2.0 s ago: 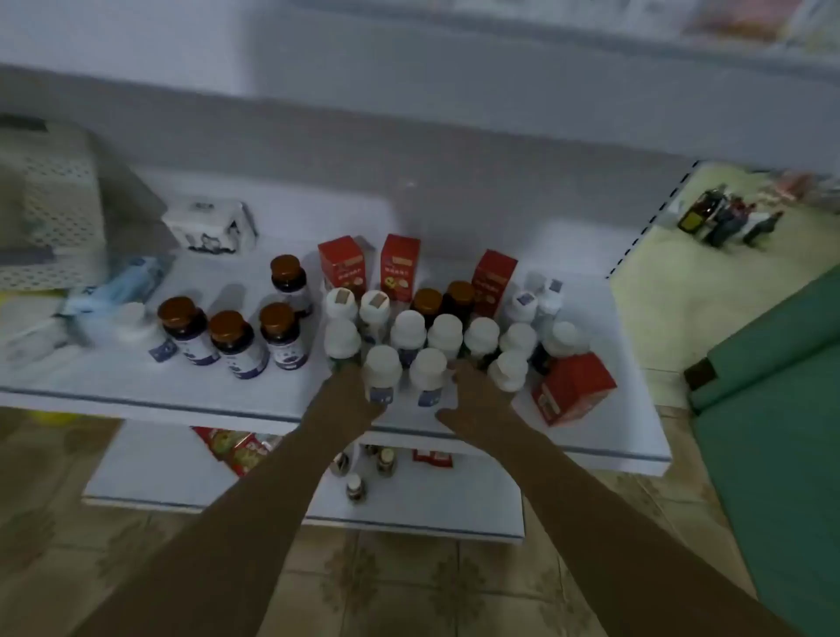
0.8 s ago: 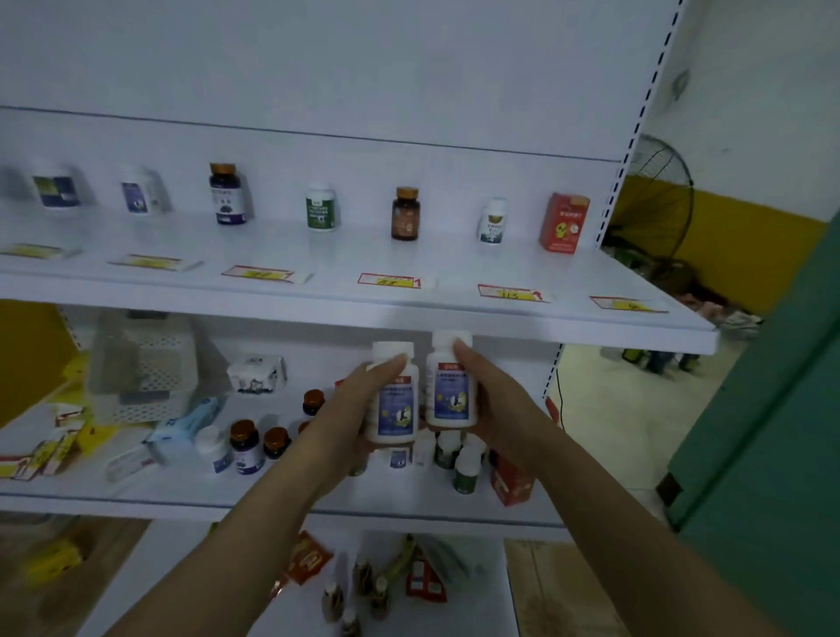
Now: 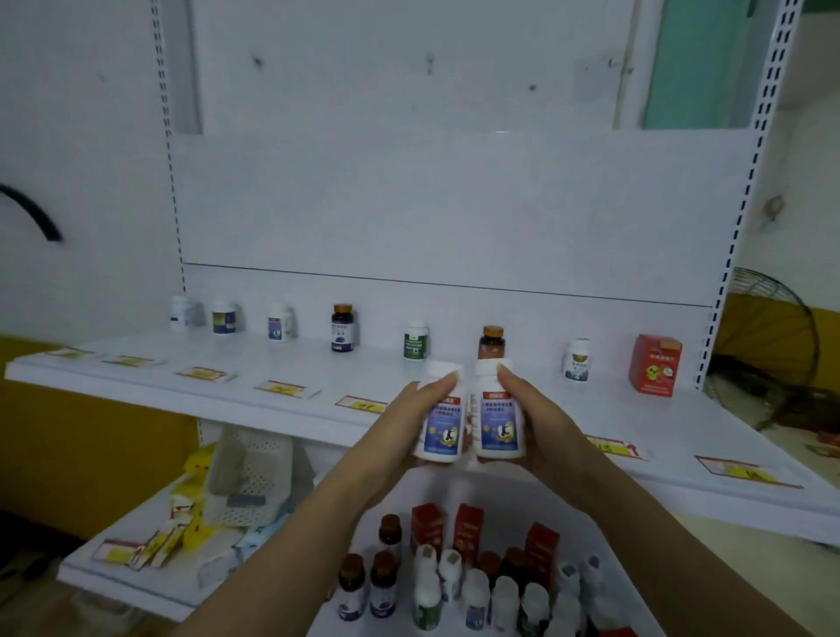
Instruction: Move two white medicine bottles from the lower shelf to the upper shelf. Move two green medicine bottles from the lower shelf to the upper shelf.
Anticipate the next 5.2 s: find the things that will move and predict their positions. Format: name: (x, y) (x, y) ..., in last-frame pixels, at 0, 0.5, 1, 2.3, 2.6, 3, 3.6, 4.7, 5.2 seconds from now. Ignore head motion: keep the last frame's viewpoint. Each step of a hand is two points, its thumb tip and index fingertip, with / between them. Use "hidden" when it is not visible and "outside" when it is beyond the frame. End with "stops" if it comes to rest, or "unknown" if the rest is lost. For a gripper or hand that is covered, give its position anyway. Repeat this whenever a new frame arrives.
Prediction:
white bottle with blue label: (441, 414) (294, 379) outside (239, 317) (248, 325) (258, 324) stops
white bottle with blue label: (497, 410) (349, 367) (39, 384) (274, 312) (286, 320) (293, 323) stops
left hand: (458, 378)/(473, 394) (305, 338)/(319, 349) outside (242, 318)/(244, 312) (255, 324)/(248, 315) (264, 323)/(257, 313) (263, 326)/(264, 317) (184, 351)/(179, 348) (163, 527)/(171, 523)
right hand: (496, 372)/(468, 383) (345, 331)/(325, 342) (11, 345)/(7, 361) (261, 305)/(278, 306) (273, 314)/(293, 311) (279, 317)/(299, 314) (281, 320)/(301, 315) (197, 346)/(223, 336) (193, 542)/(233, 530)

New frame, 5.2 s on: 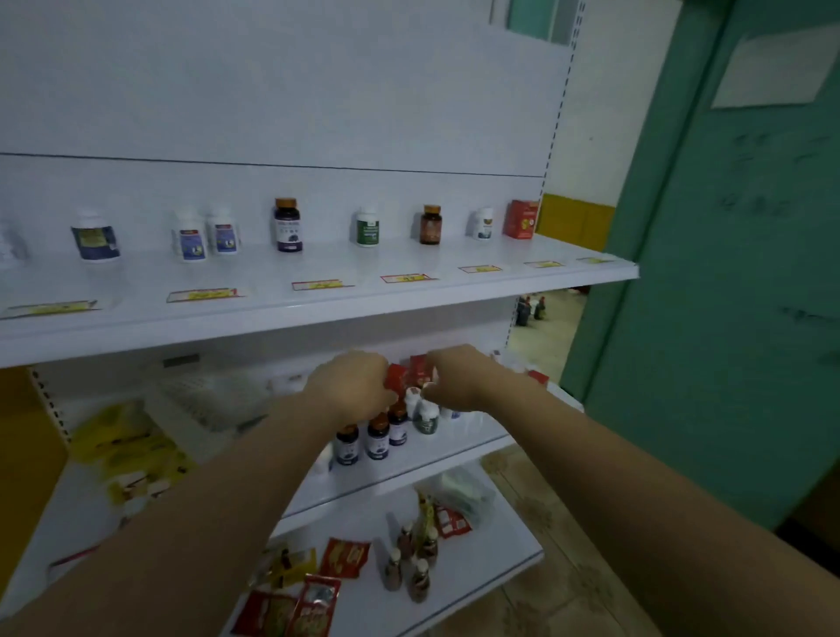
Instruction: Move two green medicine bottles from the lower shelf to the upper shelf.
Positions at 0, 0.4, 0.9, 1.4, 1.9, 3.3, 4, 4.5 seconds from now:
white bottle with green label: hidden (486, 391) (486, 391) (486, 391) (489, 389) (547, 334) (524, 240) (432, 204)
white bottle with green label: (427, 416) (427, 416) (427, 416) (427, 416) (505, 399) (567, 328) (539, 239) (451, 207)
left hand: (395, 390)/(380, 393) (536, 420)/(514, 413) (539, 403)/(521, 398) (510, 403)/(495, 399) (489, 389)/(481, 372) (552, 302)/(553, 320) (536, 190)/(526, 217) (453, 179)/(436, 181)
right hand: (425, 387)/(429, 376) (569, 426)/(562, 407) (580, 411)/(574, 397) (543, 397)/(540, 387) (503, 405)/(505, 394) (556, 301)/(542, 325) (550, 202)/(530, 230) (451, 174)/(431, 189)

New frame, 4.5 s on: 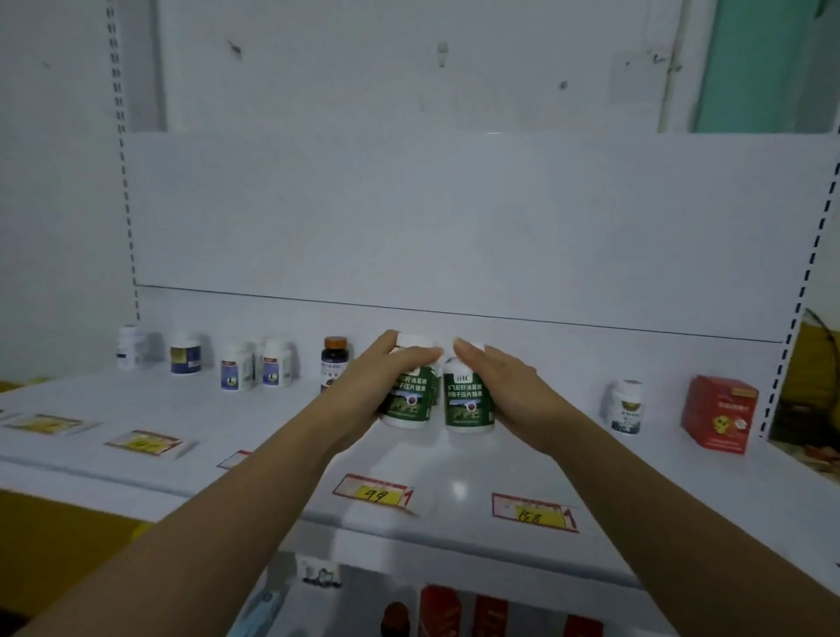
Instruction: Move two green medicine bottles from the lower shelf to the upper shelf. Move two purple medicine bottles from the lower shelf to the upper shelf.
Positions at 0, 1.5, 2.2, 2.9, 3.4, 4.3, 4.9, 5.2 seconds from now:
left hand: (442, 352)/(435, 350) (432, 404)/(417, 384) (426, 404)/(414, 394) (457, 456)/(437, 444) outside/(512, 606) outside outside outside
right hand: (450, 343)/(438, 358) (456, 360)/(461, 355) (449, 371)/(467, 362) (470, 443)/(480, 443) (551, 604)/(522, 562) outside outside outside

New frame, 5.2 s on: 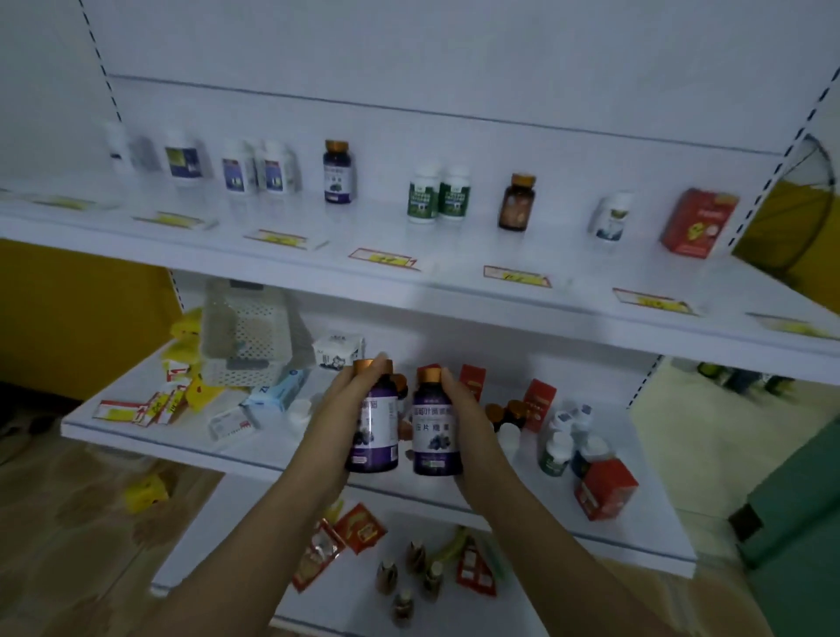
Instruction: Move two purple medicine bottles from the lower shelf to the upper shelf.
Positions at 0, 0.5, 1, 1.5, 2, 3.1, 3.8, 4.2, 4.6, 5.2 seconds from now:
purple bottle with orange cap: (374, 416) (393, 360) (347, 297) (61, 209) (122, 120) (329, 182) (335, 183) (341, 188) (335, 179) (333, 177)
purple bottle with orange cap: (436, 422) (482, 357) (458, 293) (235, 194) (218, 129) (372, 178) stops
left hand: (390, 358)/(394, 372) (418, 282)/(428, 320) (376, 186)/(373, 228) (12, 46)/(49, 114) outside/(125, 48) (336, 145)/(324, 148) (334, 144)/(324, 143) (331, 184)/(322, 163) (318, 185)/(311, 171) (233, 201)/(252, 195)
right hand: (436, 375)/(411, 389) (495, 286)/(451, 319) (468, 210)/(432, 247) (171, 96)/(186, 128) (166, 38)/(196, 74) (353, 141)/(376, 149) (357, 147)/(366, 150) (350, 164)/(366, 155) (356, 182)/(375, 185) (263, 200)/(274, 189)

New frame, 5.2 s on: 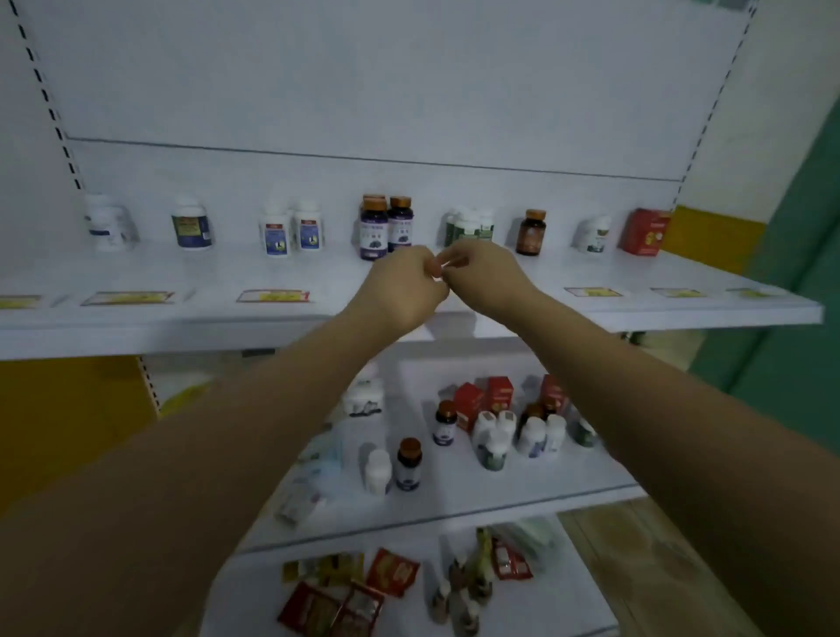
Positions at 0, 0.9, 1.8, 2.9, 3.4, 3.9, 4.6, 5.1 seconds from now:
purple bottle with orange cap: (408, 464) (408, 464) (410, 457) (492, 412) (527, 242) (466, 217) (376, 229) (378, 245)
purple bottle with orange cap: (445, 423) (445, 423) (447, 426) (525, 413) (576, 252) (531, 216) (432, 220) (411, 233)
left hand: (445, 277)/(440, 267) (502, 595)/(470, 571) (428, 461)/(404, 454) (526, 360)/(516, 377) (567, 178)/(563, 195) (513, 149)/(482, 167) (396, 193)/(383, 192) (396, 216)/(382, 212)
right hand: (449, 271)/(435, 259) (589, 595)/(576, 546) (448, 440)/(463, 410) (510, 367)/(500, 381) (582, 182)/(574, 212) (523, 157)/(510, 177) (419, 178)/(422, 182) (399, 203)/(411, 201)

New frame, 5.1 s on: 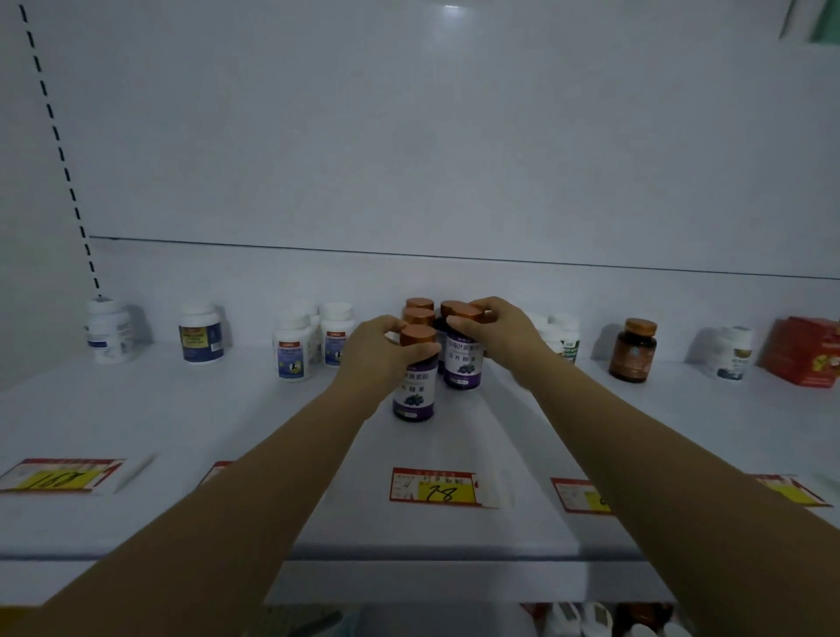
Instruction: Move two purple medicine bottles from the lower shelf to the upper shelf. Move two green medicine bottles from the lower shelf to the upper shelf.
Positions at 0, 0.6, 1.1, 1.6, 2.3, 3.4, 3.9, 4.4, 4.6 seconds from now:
white bottle with green label: outside outside outside outside outside outside outside (712, 631) outside
left hand: (441, 343)/(422, 335) (437, 336)/(410, 327) (440, 333)/(406, 325) (441, 397)/(408, 378) outside outside outside outside outside
right hand: (447, 317)/(465, 310) (441, 325)/(465, 313) (441, 324)/(468, 315) (465, 379)/(487, 377) outside/(826, 628) outside outside outside/(718, 611) outside/(719, 633)

